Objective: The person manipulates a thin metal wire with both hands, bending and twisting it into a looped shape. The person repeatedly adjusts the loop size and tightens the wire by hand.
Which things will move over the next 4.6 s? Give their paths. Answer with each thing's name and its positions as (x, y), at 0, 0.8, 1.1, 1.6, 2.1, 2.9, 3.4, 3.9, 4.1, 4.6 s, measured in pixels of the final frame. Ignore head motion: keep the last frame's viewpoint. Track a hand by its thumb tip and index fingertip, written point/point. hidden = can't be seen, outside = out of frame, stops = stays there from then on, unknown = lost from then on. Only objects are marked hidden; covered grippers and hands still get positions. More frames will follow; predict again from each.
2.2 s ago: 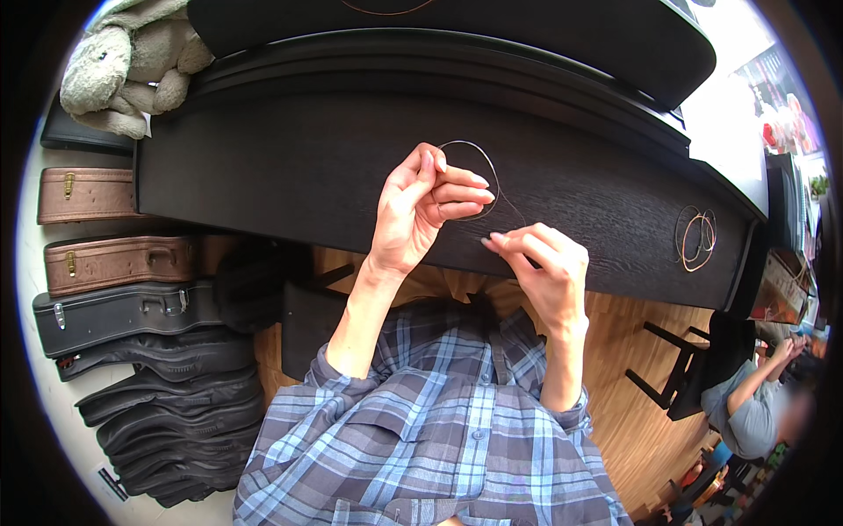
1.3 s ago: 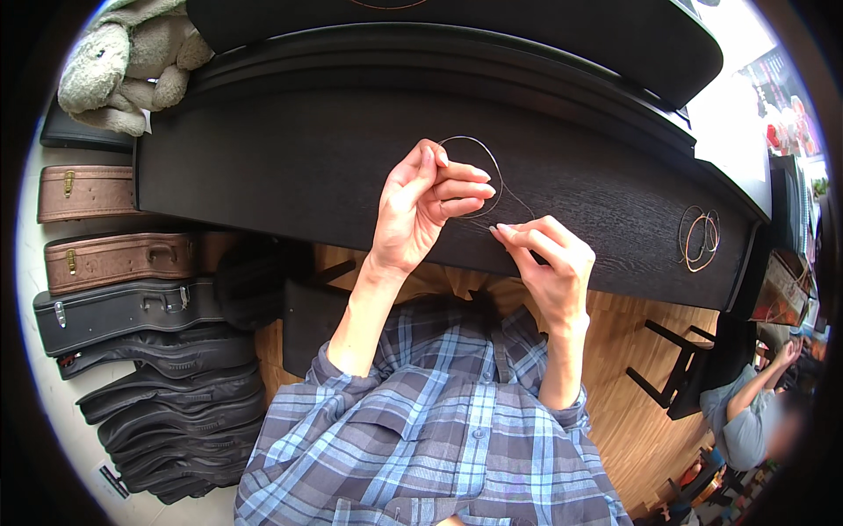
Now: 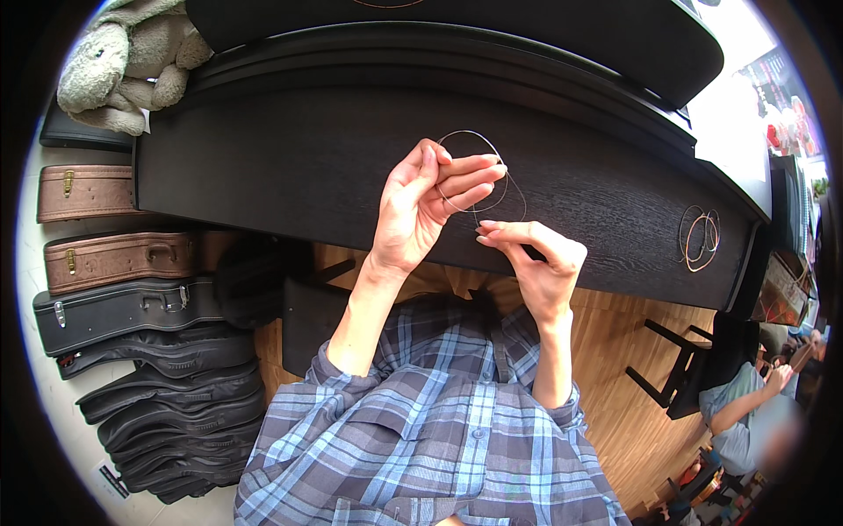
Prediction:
thin silver guitar string: (474, 174) (508, 181) (510, 183) (510, 185) (502, 187) (498, 182) (492, 177) (491, 173) (489, 171) (490, 167)
left hand: (418, 145)/(446, 157) (467, 162)/(475, 181) (469, 164)/(476, 180) (468, 166)/(479, 182) (457, 157)/(471, 177) (443, 152)/(461, 173) stops
right hand: (493, 235)/(492, 228) (490, 223)/(504, 211) (487, 215)/(495, 198) (487, 218)/(489, 200) (520, 229)/(529, 228) (629, 268)/(628, 275) (508, 243)/(512, 234) (512, 232)/(516, 222) (510, 230)/(514, 220) (497, 225)/(504, 217)

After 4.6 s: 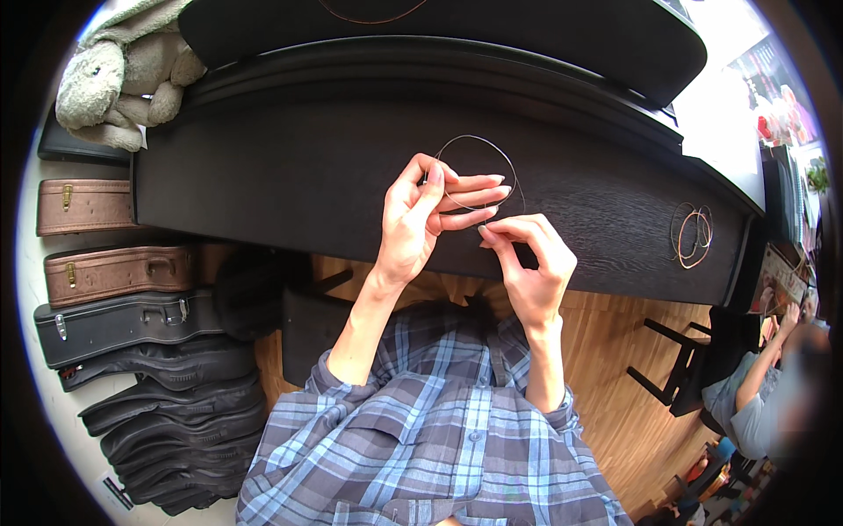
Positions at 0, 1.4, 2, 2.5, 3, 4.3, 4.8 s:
left hand: (431, 162)/(449, 181) (425, 160)/(427, 178) (431, 167)/(440, 180) (420, 160)/(431, 173) (426, 170)/(437, 164) (428, 176)/(441, 191) (414, 171)/(428, 185)
right hand: (487, 232)/(493, 224) (477, 212)/(477, 208) (519, 213)/(517, 213) (542, 215)/(529, 212) (541, 211)/(538, 218) (543, 257)/(547, 255) (495, 224)/(501, 220)

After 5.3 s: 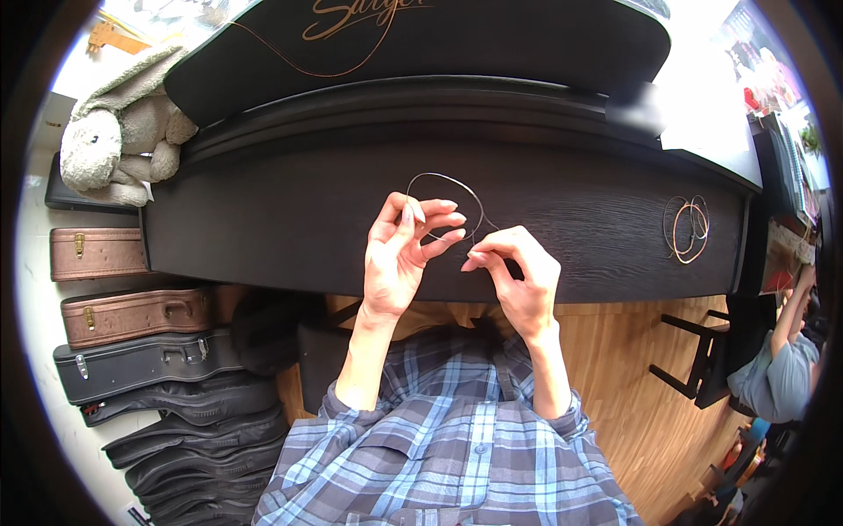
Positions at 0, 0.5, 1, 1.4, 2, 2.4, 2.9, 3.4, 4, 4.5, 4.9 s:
thin silver guitar string: (447, 208) (438, 207) (446, 210) (459, 217) (474, 217) (459, 214) (448, 207) (433, 209) (423, 207) (432, 202) (452, 216)
left hand: (400, 206)/(415, 220) (414, 223)/(423, 224) (414, 223)/(419, 227) (423, 218)/(433, 229) (441, 224)/(447, 234) (434, 229)/(425, 235) (412, 204)/(410, 216) (396, 196)/(403, 195) (385, 196)/(395, 192) (403, 215)/(400, 199) (427, 228)/(430, 235)
right hand: (478, 250)/(480, 248) (481, 244)/(484, 241) (474, 247)/(477, 240) (477, 254)/(485, 241) (474, 255)/(469, 238) (457, 269)/(464, 257) (472, 248)/(469, 245) (485, 242)/(498, 242) (452, 280)/(463, 272) (470, 265)/(476, 256) (483, 246)/(496, 254)

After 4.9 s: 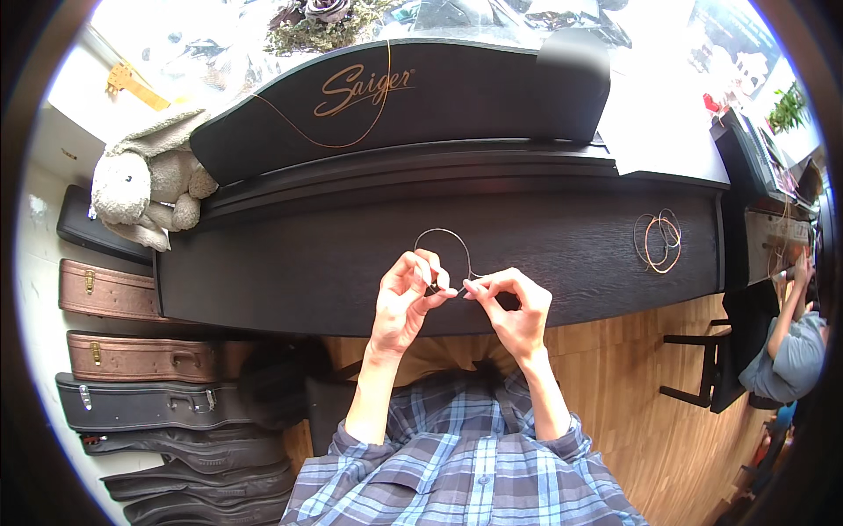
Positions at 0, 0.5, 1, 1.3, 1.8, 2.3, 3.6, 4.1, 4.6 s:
thin silver guitar string: (444, 260) (460, 261) (454, 257) (455, 261) (462, 267) (452, 263) (445, 253) (443, 254) (451, 260)
left hand: (423, 271)/(426, 278) (442, 273)/(444, 280) (435, 275)/(442, 281) (437, 282)/(443, 292) (454, 290)/(455, 296) (434, 290)/(439, 293) (426, 277)/(430, 277) (421, 276)/(426, 280) (428, 284)/(434, 286)
right hand: (473, 285)/(485, 290) (478, 298)/(494, 299) (488, 292)/(504, 289) (501, 274)/(515, 275) (507, 268)/(526, 272) (500, 271)/(513, 280) (469, 321)/(459, 307) (491, 300)/(480, 291) (488, 281)/(490, 272)

